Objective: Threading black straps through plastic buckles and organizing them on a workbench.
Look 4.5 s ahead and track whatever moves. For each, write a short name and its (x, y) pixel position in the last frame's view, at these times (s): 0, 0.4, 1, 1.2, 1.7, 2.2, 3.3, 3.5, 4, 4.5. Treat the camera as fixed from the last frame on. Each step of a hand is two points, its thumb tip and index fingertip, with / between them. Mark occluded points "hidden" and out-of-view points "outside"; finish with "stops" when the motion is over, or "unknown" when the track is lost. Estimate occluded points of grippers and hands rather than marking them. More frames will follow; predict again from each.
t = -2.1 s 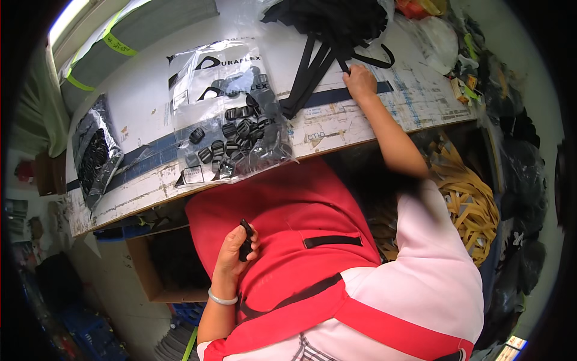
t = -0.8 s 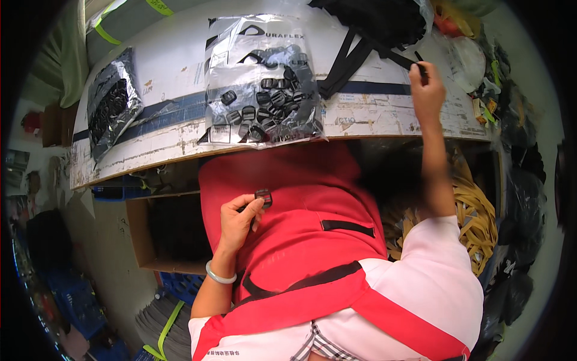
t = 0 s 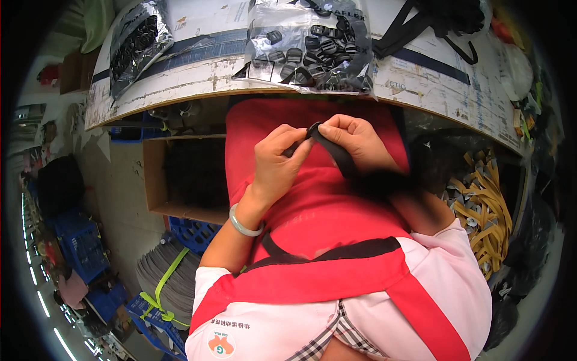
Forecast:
black webbing strap: (339, 155) (330, 152) (315, 150) (305, 161) (207, 167) hidden hidden hidden hidden hidden
black webbing strap: (408, 29) (408, 29) (408, 29) (408, 29) (408, 29) (408, 29) (419, 51) (418, 57) (341, 162) (340, 164)
black plastic buckle: (313, 130) (309, 134) (308, 134) (304, 148) hidden hidden hidden hidden hidden hidden
black plastic buckle: hidden hidden hidden hidden hidden (289, 147) (309, 134) (308, 132) (314, 129) (306, 130)
left hand: (310, 140)/(310, 131) (302, 139)/(307, 138) (301, 139)/(305, 133) (294, 149)/(298, 143) (206, 190)/(181, 154) (282, 163)/(285, 135) (302, 134)/(310, 139) (300, 133)/(309, 139) (310, 140)/(314, 136) (303, 140)/(305, 131)
right hand: (323, 127)/(322, 136) (320, 132)/(316, 135) (318, 133)/(319, 130) (310, 139)/(309, 148) (272, 155)/(271, 156) (298, 137)/(296, 144) (400, 71)/(397, 57) (417, 58)/(410, 46) (326, 136)/(325, 144) (315, 125)/(311, 131)

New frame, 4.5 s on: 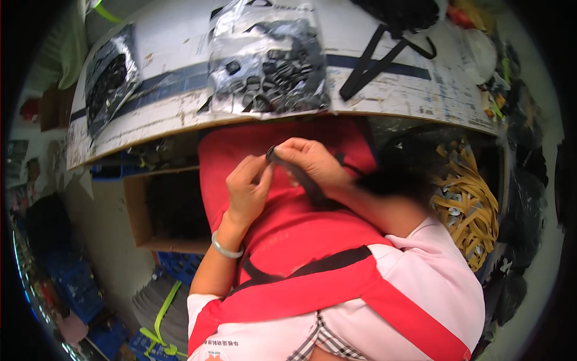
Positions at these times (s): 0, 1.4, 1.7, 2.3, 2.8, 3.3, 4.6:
black webbing strap: (307, 182) (274, 170) (269, 179) (272, 178) hidden hidden hidden
black webbing strap: (367, 54) (367, 54) (367, 54) (367, 54) (369, 56) (377, 65) (286, 183)
black plastic buckle: hidden hidden hidden hidden (141, 253) (229, 171) (257, 163)
left hand: (270, 164)/(271, 156) (268, 164)/(273, 158) (264, 163)/(269, 157) (266, 169)/(271, 164) (131, 233)/(129, 226) (234, 175)/(231, 174) (260, 173)/(261, 163)
right hand: (279, 148)/(276, 155) (282, 155)/(286, 152) (283, 180)/(282, 178) (280, 160)/(282, 169) (356, 93)/(349, 78) (372, 72)/(369, 62) (268, 159)/(267, 172)

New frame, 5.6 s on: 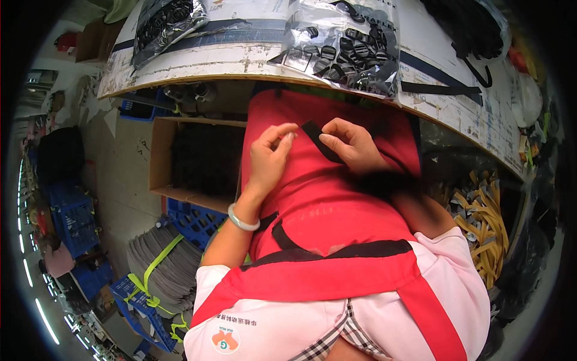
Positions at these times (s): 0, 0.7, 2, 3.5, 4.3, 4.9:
black webbing strap: (323, 143) (338, 153) (324, 134) hidden hidden hidden
black webbing strap: (440, 89) (440, 89) (440, 89) (459, 79) (453, 84) (453, 56)
handful of black plastic buckles: hidden hidden hidden hidden (340, 39) (344, 55)
left hand: (292, 137)/(295, 126) (309, 135)/(314, 127) (305, 128)/(308, 121) (373, 25)/(361, 3) (349, 20)/(352, 30) (354, 37)/(357, 44)
right hand: (321, 141)/(321, 142) (328, 135)/(328, 141) (333, 135)/(339, 138) (398, 118)/(406, 96) (403, 117)/(406, 104) (433, 76)/(430, 59)

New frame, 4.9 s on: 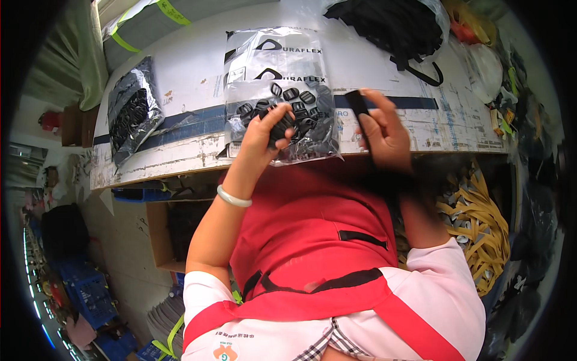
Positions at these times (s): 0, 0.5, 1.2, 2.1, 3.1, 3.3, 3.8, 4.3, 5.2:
black webbing strap: (360, 110) (331, 198) (319, 216) (297, 221) (277, 226) (271, 228) (243, 232) hidden hidden
black plastic buckle: hidden (300, 180) (301, 198) (282, 189) (282, 196) (276, 198) (263, 232) hidden hidden
handful of black plastic buckles: (279, 128) (293, 196) (274, 226) (265, 205) (261, 211) (256, 212) (237, 237) (241, 244) (264, 223)
left hand: (282, 108)/(288, 112) (309, 196)/(316, 199) (275, 202)/(284, 198) (282, 195)/(281, 188) (276, 201)/(278, 195) (272, 203)/(274, 197) (253, 235)/(254, 230) (253, 241)/(245, 216) (262, 202)/(270, 201)
right hand: (363, 120)/(355, 104) (306, 174)/(306, 180) (304, 189)/(305, 196) (296, 193)/(295, 203) (294, 209)/(304, 215) (289, 209)/(300, 216) (269, 199)/(274, 207) (245, 238)/(243, 234) (402, 74)/(402, 73)

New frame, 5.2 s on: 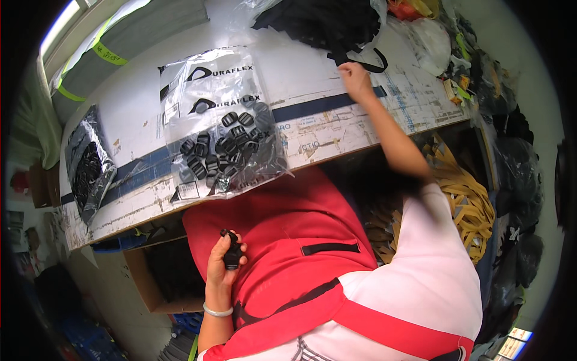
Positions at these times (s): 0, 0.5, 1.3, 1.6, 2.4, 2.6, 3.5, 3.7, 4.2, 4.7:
black webbing strap: (371, 68) (325, 79) (259, 236) (255, 233) (261, 247) (257, 260) (241, 256) (239, 266) hidden hidden
black plastic buckle: (227, 235) (236, 221) (237, 212) (237, 215) (241, 223) (237, 232) (241, 228) (246, 240) hidden hidden
handful of black plastic buckles: (233, 255) (238, 246) (229, 233) (229, 237) (234, 244) (235, 255) (230, 247) (228, 253) (174, 313) (200, 287)
left hand: (225, 236)/(232, 233) (236, 222)/(244, 222) (240, 219)/(236, 212) (239, 222)/(235, 215) (244, 233)/(241, 226) (233, 231)/(241, 226) (240, 235)/(240, 228) (238, 242)/(240, 236) (156, 306)/(163, 287) (219, 250)/(235, 243)
right hand: (340, 69)/(340, 68) (332, 88)/(334, 85) (249, 216)/(250, 224) (249, 213)/(245, 221) (245, 222)/(241, 224) (246, 229)/(242, 228) (248, 228)/(248, 220) (249, 229)/(253, 234) (224, 259)/(224, 256) (235, 240)/(235, 242)

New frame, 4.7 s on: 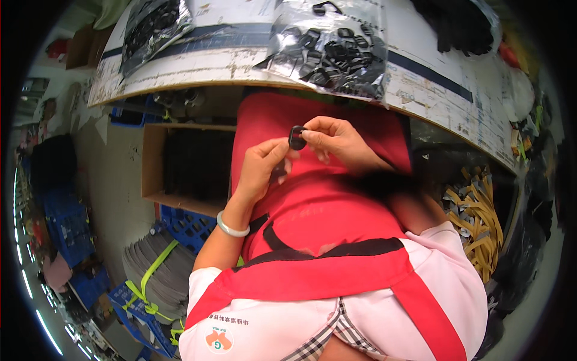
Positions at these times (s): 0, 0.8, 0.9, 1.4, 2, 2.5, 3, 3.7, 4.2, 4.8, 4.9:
black webbing strap: hidden hidden hidden hidden (381, 80) (395, 110) (362, 100) (331, 145) (337, 123) (329, 138) (329, 140)
black plastic buckle: (297, 137) (310, 134) (309, 133) (317, 134) (313, 135) (309, 132) (320, 123) (321, 120) (324, 112) (326, 124) (328, 126)
handful of black plastic buckles: (233, 174) (299, 150) (299, 149) (307, 147) (303, 150) (300, 149) (308, 150) (302, 137) (298, 126) (298, 136) (297, 134)
bundle of black straps: hidden (434, 2) (434, 2) (432, 4) (425, 61) (437, 71) stops
left hand: (281, 141)/(295, 144) (304, 130)/(310, 138) (304, 130)/(310, 137) (314, 128)/(317, 139) (311, 129)/(313, 138) (307, 128)/(310, 136) (318, 128)/(323, 129) (319, 133)/(322, 127) (319, 120)/(323, 117) (320, 130)/(323, 123) (319, 131)/(323, 124)
right hand: (305, 137)/(302, 141) (430, 19)/outside (431, 16)/outside (443, 18)/outside (447, 80)/(444, 50) (411, 90)/(417, 90) (370, 108)/(367, 107) (334, 118)/(328, 120) (347, 132)/(348, 133) (333, 128)/(334, 136) (336, 125)/(333, 131)

